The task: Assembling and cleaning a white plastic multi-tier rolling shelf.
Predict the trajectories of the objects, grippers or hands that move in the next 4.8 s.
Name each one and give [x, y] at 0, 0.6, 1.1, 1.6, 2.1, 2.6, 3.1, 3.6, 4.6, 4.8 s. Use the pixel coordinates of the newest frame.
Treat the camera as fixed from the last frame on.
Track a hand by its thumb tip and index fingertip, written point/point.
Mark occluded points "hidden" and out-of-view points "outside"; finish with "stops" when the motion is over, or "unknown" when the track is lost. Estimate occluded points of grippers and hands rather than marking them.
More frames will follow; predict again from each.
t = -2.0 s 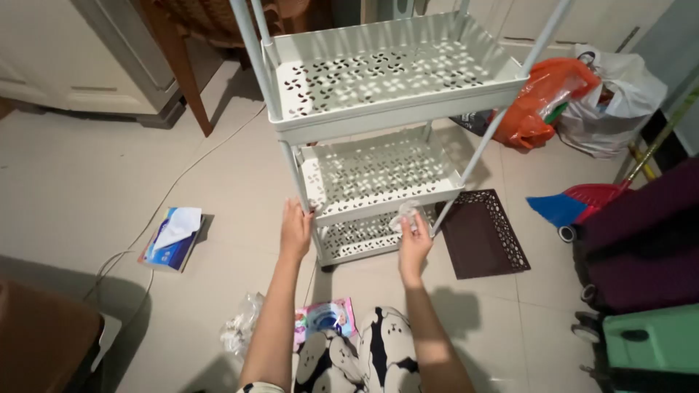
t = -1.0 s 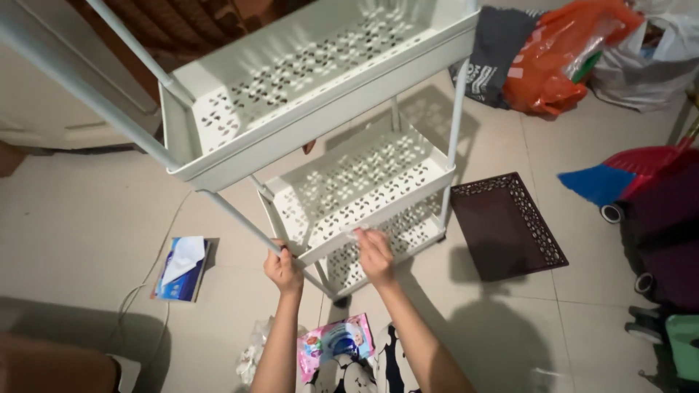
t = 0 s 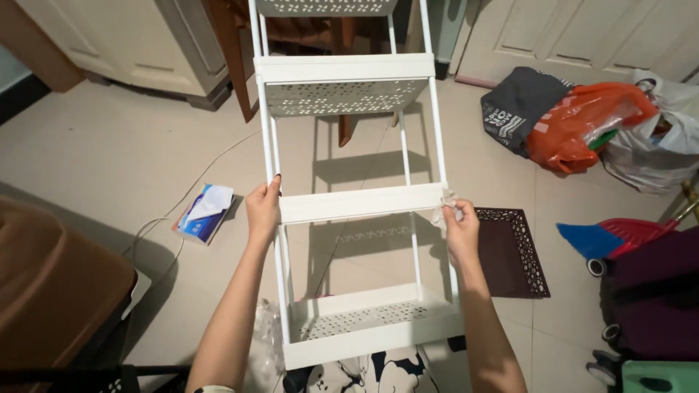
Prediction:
white plastic multi-tier rolling shelf: [355, 180] [351, 190] [359, 192] stops
crumpled white wet wipe: [446, 210] [433, 225] [398, 206] [409, 207] [451, 197] [436, 199] [433, 201] [379, 204] [371, 218] [380, 210]
left hand: [277, 178]/[280, 198] [270, 208]/[280, 218] [344, 242]/[319, 215] [319, 243]/[318, 218] [319, 246]/[316, 218] [321, 243]/[317, 219] [323, 247]/[318, 220] [296, 286]/[280, 255] [290, 275]/[280, 261] [282, 271]/[286, 260]
right hand: [445, 209]/[448, 205] [430, 222]/[436, 221] [395, 225]/[398, 211] [406, 217]/[406, 214] [449, 211]/[448, 202] [431, 209]/[423, 213] [427, 212]/[426, 204] [375, 220]/[377, 201] [350, 238]/[369, 212] [355, 231]/[379, 204]

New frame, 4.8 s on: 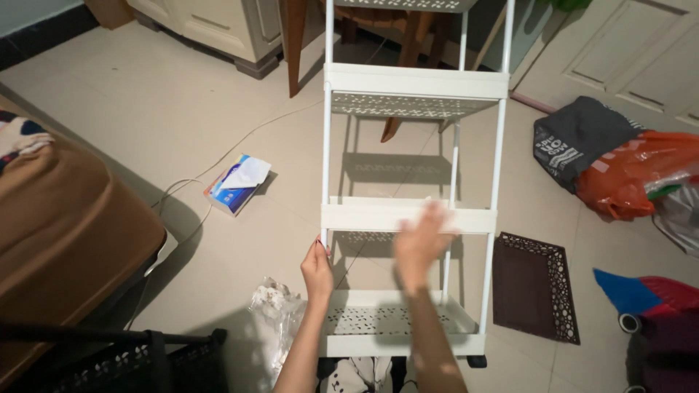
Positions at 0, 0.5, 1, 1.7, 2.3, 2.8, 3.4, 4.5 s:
white plastic multi-tier rolling shelf: [408, 188] [393, 184] [396, 186] [437, 189] [433, 184] [428, 188] [421, 188] [413, 175]
crumpled white wet wipe: [434, 206] [443, 196] [464, 213] [500, 242] [433, 196] [425, 208] [386, 191] hidden
left hand: [319, 244]/[323, 235] [352, 260]/[351, 243] [424, 286]/[425, 256] [375, 207]/[381, 196] [374, 196]/[380, 186] [371, 198]/[379, 188] [347, 193]/[375, 184] [388, 200]/[390, 190]
right hand: [404, 221]/[434, 201] [429, 217]/[443, 197] [446, 243]/[443, 205] [479, 248]/[487, 215] [395, 230]/[419, 201] [389, 240]/[419, 205] [346, 244]/[377, 200] [491, 204]/[487, 195]

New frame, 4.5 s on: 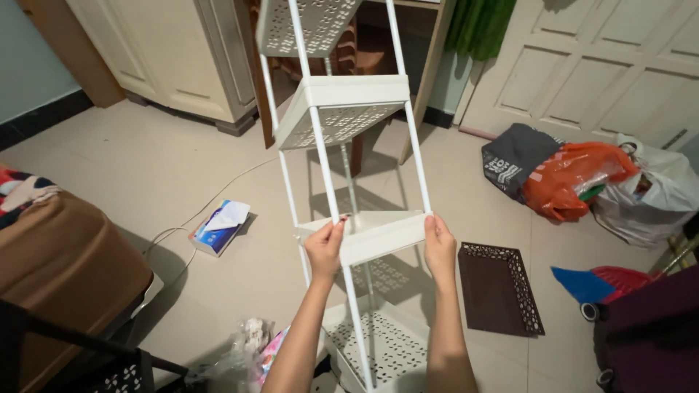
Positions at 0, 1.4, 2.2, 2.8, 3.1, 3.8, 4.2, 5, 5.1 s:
white plastic multi-tier rolling shelf: [360, 202] [348, 213] [349, 215] [350, 224] [346, 224] [348, 226] [345, 221] [349, 226] [351, 228]
small white scrap: hidden [300, 254] [300, 254] [300, 254] [300, 254] [300, 254] [300, 254] [259, 260] [254, 261]
left hand: [340, 226]/[342, 217] [275, 261]/[272, 251] [288, 263]/[277, 256] [280, 259]/[274, 253] [279, 260]/[272, 254] [341, 253]/[342, 246] [342, 251]/[341, 246] [310, 254]/[317, 234] [309, 252]/[306, 245]
right hand: [429, 217]/[428, 211] [430, 258]/[420, 262] [348, 259]/[363, 236] [399, 267]/[411, 237] [350, 269]/[334, 241] [364, 266]/[375, 247] [421, 252]/[430, 238] [358, 255]/[347, 242] [361, 255]/[351, 243]

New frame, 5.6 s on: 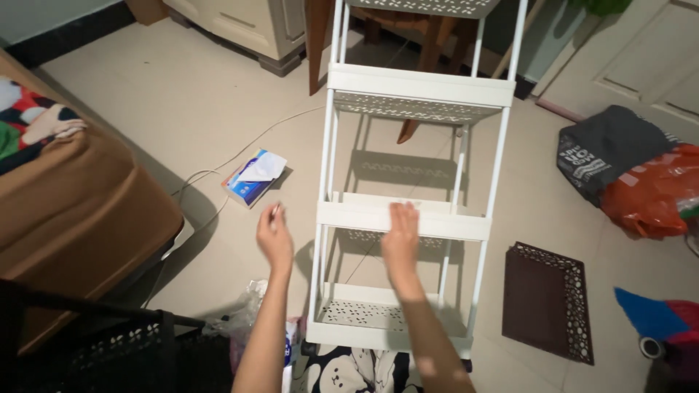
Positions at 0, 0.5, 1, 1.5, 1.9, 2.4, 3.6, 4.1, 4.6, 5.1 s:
white plastic multi-tier rolling shelf: [408, 188] [408, 188] [408, 190] [411, 191] [410, 187] [409, 185] [404, 180] [384, 154] [415, 163] [423, 176]
crumpled white wet wipe: [406, 206] [379, 188] [352, 169] [323, 150] [316, 176] [335, 104] [392, 183] [421, 188] [447, 192] [419, 196]
small white scrap: [275, 210] [274, 260] stops
left hand: [280, 210]/[279, 205] [325, 249]/[325, 239] [330, 257]/[329, 253] [331, 259]/[330, 255] [327, 253]/[327, 250] [326, 253]/[326, 250] [318, 255]/[323, 260] [340, 252]/[342, 245] [438, 268]/[438, 255] [443, 285]/[443, 280]
right hand: [399, 230]/[393, 202] [368, 225]/[387, 202] [317, 199]/[314, 192] [314, 154]/[333, 151] [322, 185]/[311, 179] [338, 107]/[332, 104] [399, 181]/[394, 178] [428, 186]/[419, 185] [459, 191]/[453, 192] [415, 231]/[401, 209]

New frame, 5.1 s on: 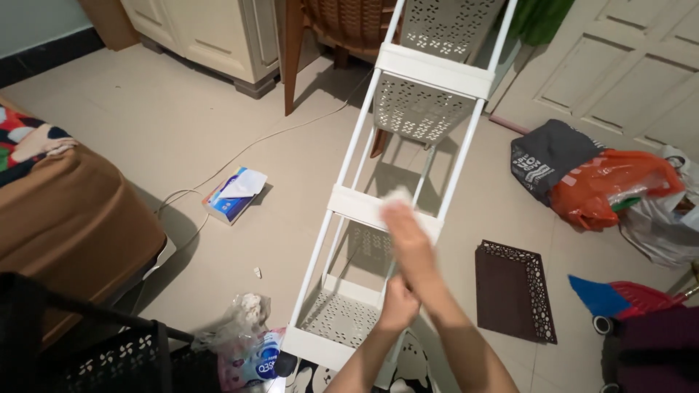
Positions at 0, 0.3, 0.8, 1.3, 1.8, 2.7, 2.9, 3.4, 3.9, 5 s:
white plastic multi-tier rolling shelf: [400, 183] [396, 181] [394, 186] [383, 205] [384, 195] [393, 159] [391, 154] [401, 164] [394, 156] [394, 157]
crumpled white wet wipe: [398, 201] [397, 203] [376, 202] [443, 217] [424, 226] [338, 232] [380, 229] [453, 224] [400, 267] [434, 227]
left hand: [423, 283]/[423, 279] [420, 275]/[419, 266] [427, 276]/[422, 265] [412, 309]/[411, 295] [370, 306]/[367, 294] [337, 260]/[340, 248] [334, 269]/[331, 264] [332, 261]/[332, 257] [395, 277]/[385, 258] [314, 237]/[324, 236]
right hand: [396, 233]/[382, 213] [396, 233]/[388, 209] [366, 228]/[362, 206] [462, 207]/[450, 201] [426, 211]/[424, 197] [335, 231]/[340, 221] [387, 236]/[385, 228] [439, 226]/[448, 221] [407, 271]/[403, 263] [437, 225]/[436, 219]

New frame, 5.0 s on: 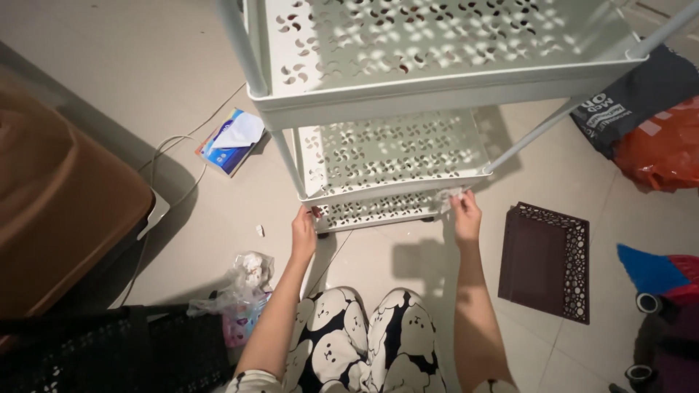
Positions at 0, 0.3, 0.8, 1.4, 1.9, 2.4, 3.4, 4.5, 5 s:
white plastic multi-tier rolling shelf: [404, 115] [405, 129] [391, 166] [397, 166] [406, 163] [396, 155] [383, 158] [391, 157] [392, 154]
crumpled white wet wipe: [451, 198] [467, 212] [470, 227] [475, 229] [476, 227] [380, 232] hidden hidden hidden
left hand: [308, 212]/[320, 210] [296, 214]/[309, 225] [292, 223]/[304, 230] [302, 205]/[311, 211] [338, 250]/[336, 240] [369, 286]/[372, 267] [364, 285]/[362, 272] [365, 280]/[366, 266] [356, 277]/[365, 261]
right hand: [454, 196]/[454, 188] [471, 215]/[469, 200] [472, 230]/[470, 222] [474, 232]/[474, 220] [476, 229]/[479, 218] [380, 234]/[379, 228] [378, 233]/[382, 231] [310, 245]/[302, 241] [311, 258]/[306, 261]

